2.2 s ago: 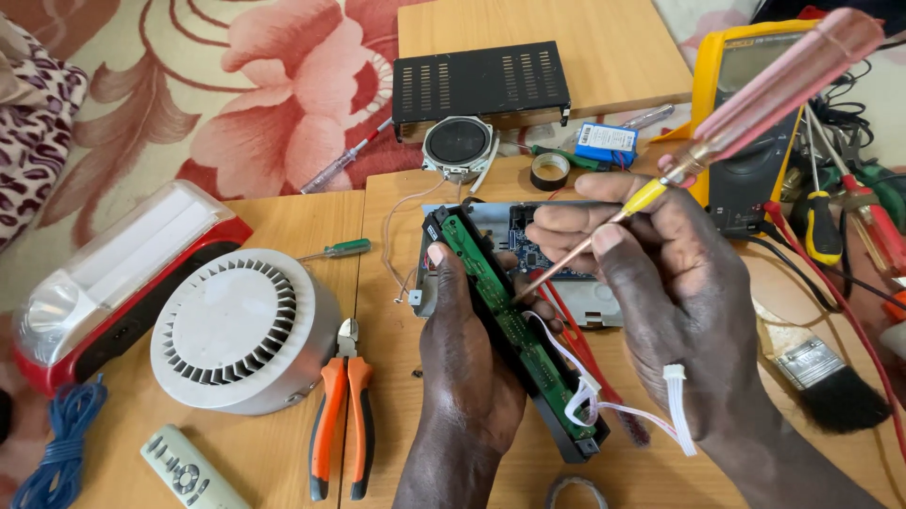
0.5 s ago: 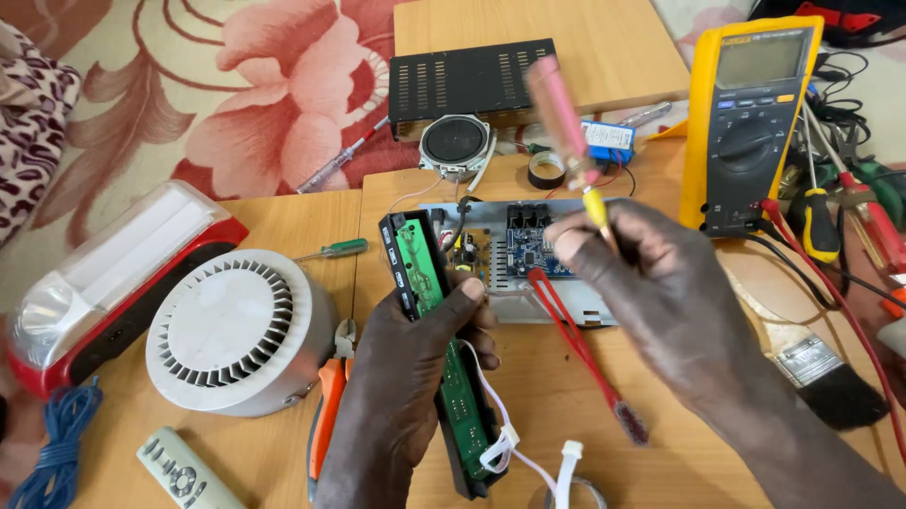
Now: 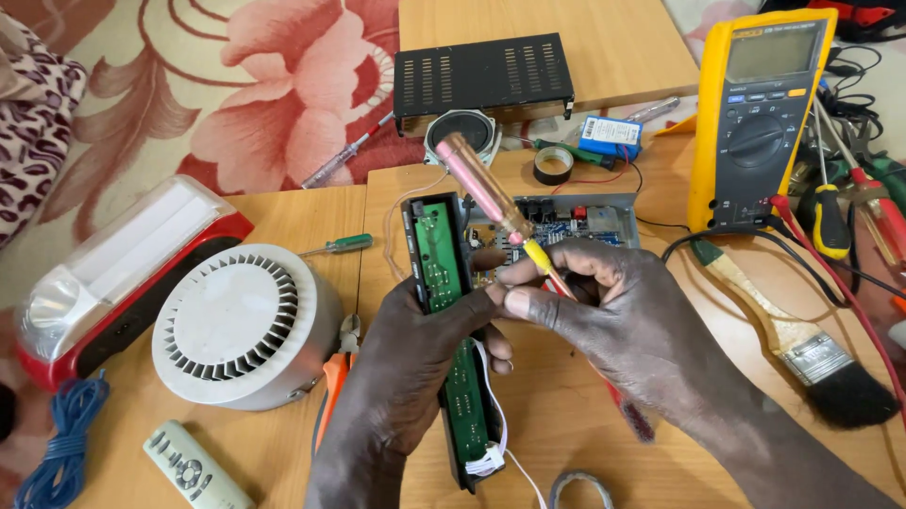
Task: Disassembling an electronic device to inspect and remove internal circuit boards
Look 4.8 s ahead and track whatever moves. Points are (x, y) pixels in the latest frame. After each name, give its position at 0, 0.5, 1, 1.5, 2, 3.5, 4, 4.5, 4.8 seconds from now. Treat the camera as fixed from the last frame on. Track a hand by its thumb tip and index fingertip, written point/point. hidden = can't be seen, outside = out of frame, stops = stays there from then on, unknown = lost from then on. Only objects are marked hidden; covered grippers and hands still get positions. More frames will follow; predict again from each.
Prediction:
pink-handled screwdriver: (521, 238) (480, 312) (491, 318) (462, 326) (495, 286) (793, 183) (773, 188) (746, 183) (712, 212)
black front panel with green circuit board: (453, 342) (355, 333) (377, 335) (360, 330) (368, 306) (511, 309) (553, 332) (560, 340) (554, 345)
left hand: (507, 284)/(524, 267) (349, 233)/(397, 240) (329, 219)/(409, 244) (276, 222)/(385, 242) (292, 231)/(372, 209) (439, 249)/(538, 258) (477, 260)/(591, 330) (489, 265)/(595, 310) (483, 273)/(577, 334)
right hand: (513, 296)/(501, 279) (500, 369)/(505, 354) (517, 376)/(511, 354) (475, 383)/(483, 364) (502, 339)/(513, 326) (658, 240)/(666, 227) (625, 240)/(655, 235) (599, 254)/(652, 257) (579, 277)/(551, 275)

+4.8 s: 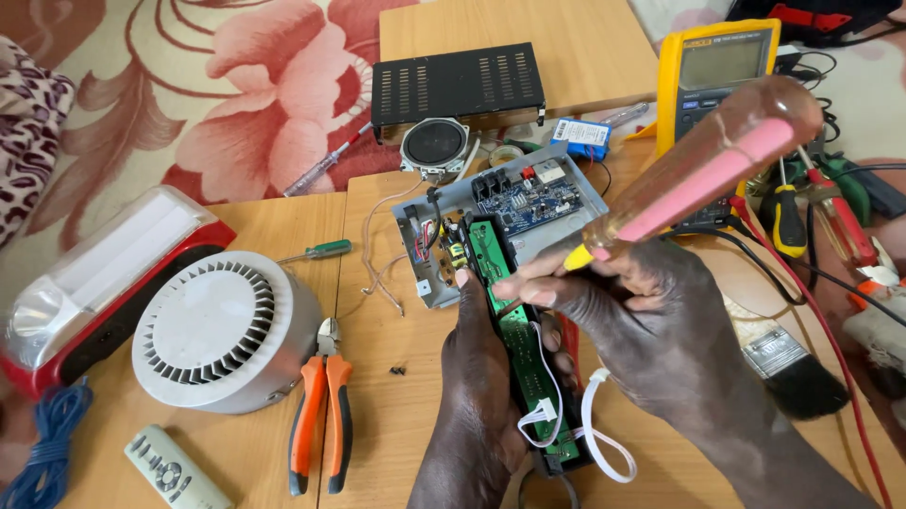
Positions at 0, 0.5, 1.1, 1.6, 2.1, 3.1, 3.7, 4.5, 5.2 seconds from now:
pink-handled screwdriver: (651, 212) (667, 173) (655, 171) (683, 143) (501, 253) (485, 244) (524, 222) (652, 153) (637, 159)
black front panel with green circuit board: (524, 342) (522, 338) (524, 341) (518, 338) (517, 343) (498, 354) (449, 318) (350, 307) (347, 311)
left hand: (456, 274)/(545, 331) (457, 273)/(553, 297) (459, 274)/(547, 313) (456, 271)/(537, 302) (463, 258)/(538, 288) (457, 252)/(510, 256) (415, 245)/(481, 280) (296, 247)/(367, 248) (296, 248)/(373, 257)
right hand: (532, 275)/(510, 274) (534, 260)/(533, 225) (524, 263)/(519, 225) (589, 237)/(576, 209) (511, 303)/(530, 309) (496, 310)/(499, 309) (534, 258)/(568, 293) (641, 188)/(640, 219) (624, 199)/(622, 212)

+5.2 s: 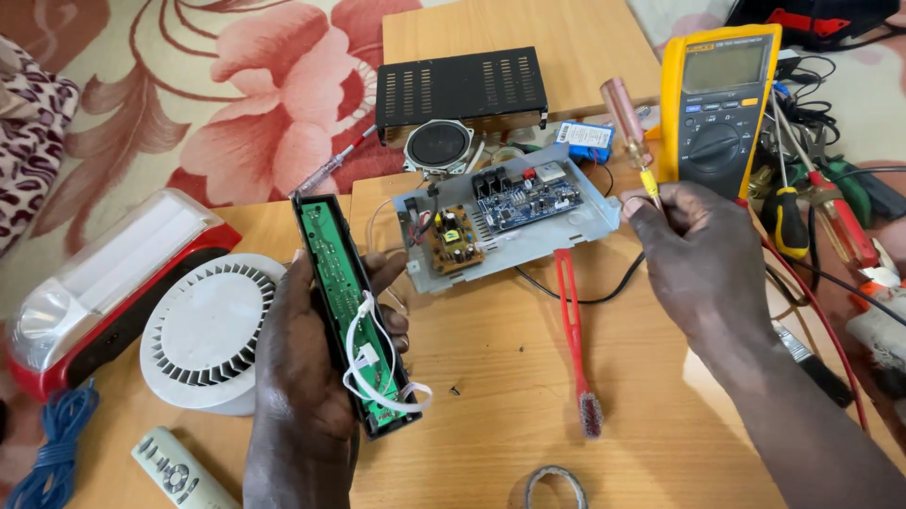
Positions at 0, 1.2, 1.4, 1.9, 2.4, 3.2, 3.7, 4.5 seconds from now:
pink-handled screwdriver: (641, 163) (677, 141) (676, 159) (571, 230) (538, 237) (644, 240) (605, 255) (618, 247)
black front panel with green circuit board: (354, 314) (355, 307) (351, 307) (353, 315) (362, 315) (397, 334) (434, 344) (445, 342)
left hand: (304, 251)/(380, 260) (297, 257)/(354, 247) (293, 256)/(356, 247) (295, 258)/(357, 252) (298, 261)/(355, 258) (447, 326)/(439, 305) (473, 364)/(464, 336) (472, 372)/(460, 339)
right hand: (628, 202)/(626, 215) (669, 164)/(633, 193) (608, 185)/(590, 190) (513, 214)/(520, 209) (493, 234)/(489, 218) (592, 213)/(597, 263) (548, 237)/(556, 285) (572, 221)/(581, 265)

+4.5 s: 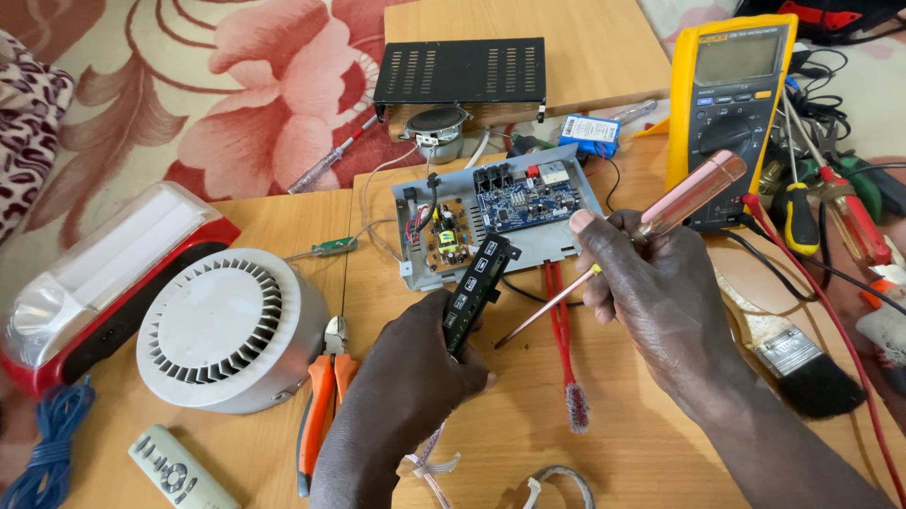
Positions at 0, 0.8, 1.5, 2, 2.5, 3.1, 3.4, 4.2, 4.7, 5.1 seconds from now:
pink-handled screwdriver: (630, 243) (622, 220) (622, 191) (862, 105) (852, 140) (829, 142) (828, 144) (834, 138) (824, 138) (863, 126)
black front panel with green circuit board: (450, 339) (427, 320) (428, 315) (428, 319) (431, 319) (446, 317) (446, 316) (449, 315) (444, 316) (441, 317)
left hand: (479, 371)/(466, 337) (490, 304)/(458, 304) (405, 233)/(451, 263) (404, 237)/(450, 263) (412, 238)/(456, 266) (431, 235)/(472, 264) (432, 237)/(475, 261) (434, 235)/(476, 263) (427, 237)/(471, 263) (424, 236)/(469, 264)
right hand: (582, 217)/(591, 262) (592, 212)/(581, 239) (595, 210)/(588, 222) (830, 118)/(806, 119) (837, 150)/(854, 141) (818, 147)/(823, 124) (820, 149)/(816, 138) (820, 146)/(833, 136) (802, 144)/(819, 145) (838, 128)/(857, 133)

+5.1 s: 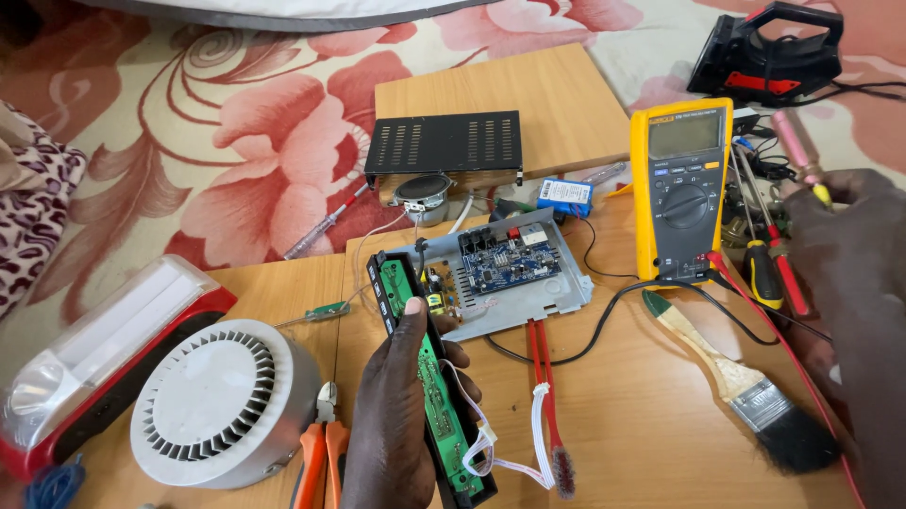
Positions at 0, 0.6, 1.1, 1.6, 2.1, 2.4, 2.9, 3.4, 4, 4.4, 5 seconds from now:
pink-handled screwdriver: (814, 181) (675, 225) (649, 264) (612, 296) (604, 294) (605, 292) (572, 287) (591, 315) (601, 302) (572, 282) (587, 286)
black front panel with green circuit board: (430, 379) (441, 383) (427, 345) (425, 346) (432, 347) stops
left hand: (412, 301)/(456, 326) (394, 321)/(463, 321) (379, 310)/(461, 307) (371, 303)/(456, 328) (380, 304)/(463, 337) (384, 305)/(458, 334) (392, 305)/(451, 311) (391, 306)/(453, 311) (393, 307)/(455, 311) (392, 305)/(451, 308) (394, 304)/(458, 322)
right hand: (792, 183)/(810, 186) (604, 256)/(632, 231) (595, 310)/(588, 288) (518, 357)/(554, 340) (518, 357)/(565, 336) (507, 365)/(558, 333) (497, 369)/(482, 353) (483, 399)/(486, 354) (496, 389)/(493, 341) (505, 369)/(489, 307) (514, 365)/(493, 329)

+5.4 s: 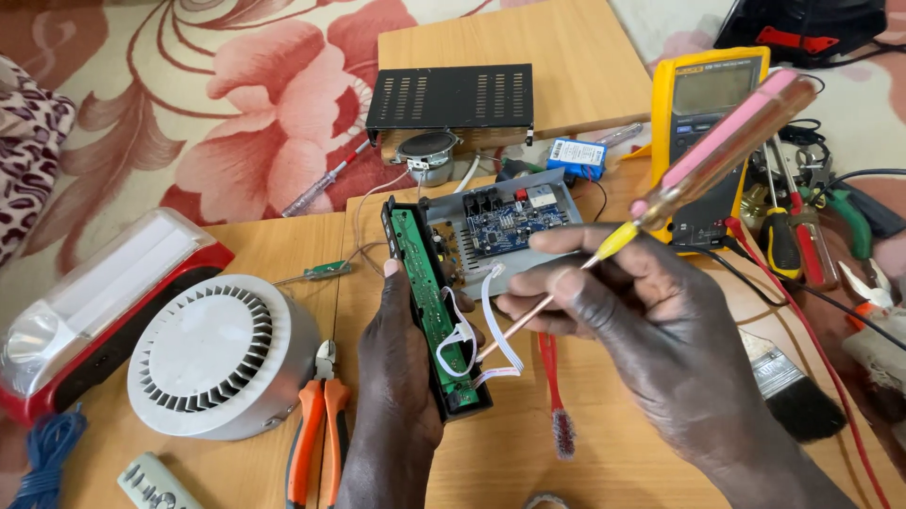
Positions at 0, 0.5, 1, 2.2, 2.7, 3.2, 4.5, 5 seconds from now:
pink-handled screwdriver: (644, 219) (493, 351) (460, 370) (463, 346) (460, 351) (454, 356) (454, 392) (458, 419)
black front panel with green circuit board: (436, 308) (436, 302) (432, 307) (426, 294) (421, 292) (421, 298) (422, 288) (431, 282)
left hand: (391, 262)/(455, 272) (433, 324)/(443, 318) (394, 260)/(450, 311) (424, 301)/(424, 281) (415, 247)/(444, 262) (404, 249)/(440, 284) (433, 270)/(442, 264) (442, 313)/(446, 298)
right hand: (569, 283)/(539, 246) (487, 361)/(487, 371) (466, 395)/(499, 396) (459, 404)/(459, 402) (445, 400)/(453, 395) (459, 395)/(452, 392) (458, 394)/(454, 389) (455, 408)/(463, 387)

